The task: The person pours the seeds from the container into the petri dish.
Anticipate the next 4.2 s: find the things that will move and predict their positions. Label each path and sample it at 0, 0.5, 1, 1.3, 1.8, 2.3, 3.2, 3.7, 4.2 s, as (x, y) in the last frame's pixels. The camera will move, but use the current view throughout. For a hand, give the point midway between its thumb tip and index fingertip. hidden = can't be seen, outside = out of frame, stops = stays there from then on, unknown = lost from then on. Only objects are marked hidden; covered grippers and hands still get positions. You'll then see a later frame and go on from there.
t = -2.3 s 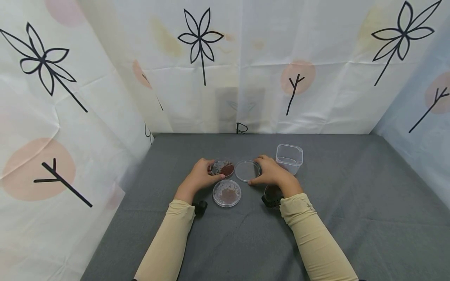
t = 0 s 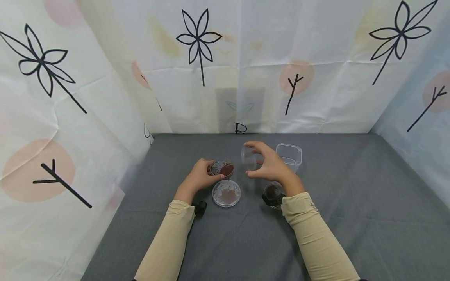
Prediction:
clear round petri dish lid: (250, 157) (247, 158) (246, 159) (244, 160) (242, 161) (240, 165) (237, 169) stops
petri dish with reddish-brown seeds: (221, 169) (222, 168) (223, 168) (226, 168) (229, 168) (234, 169) stops
right hand: (243, 159) (241, 160) (242, 161) (242, 163) (242, 164) (239, 169) (237, 173) stops

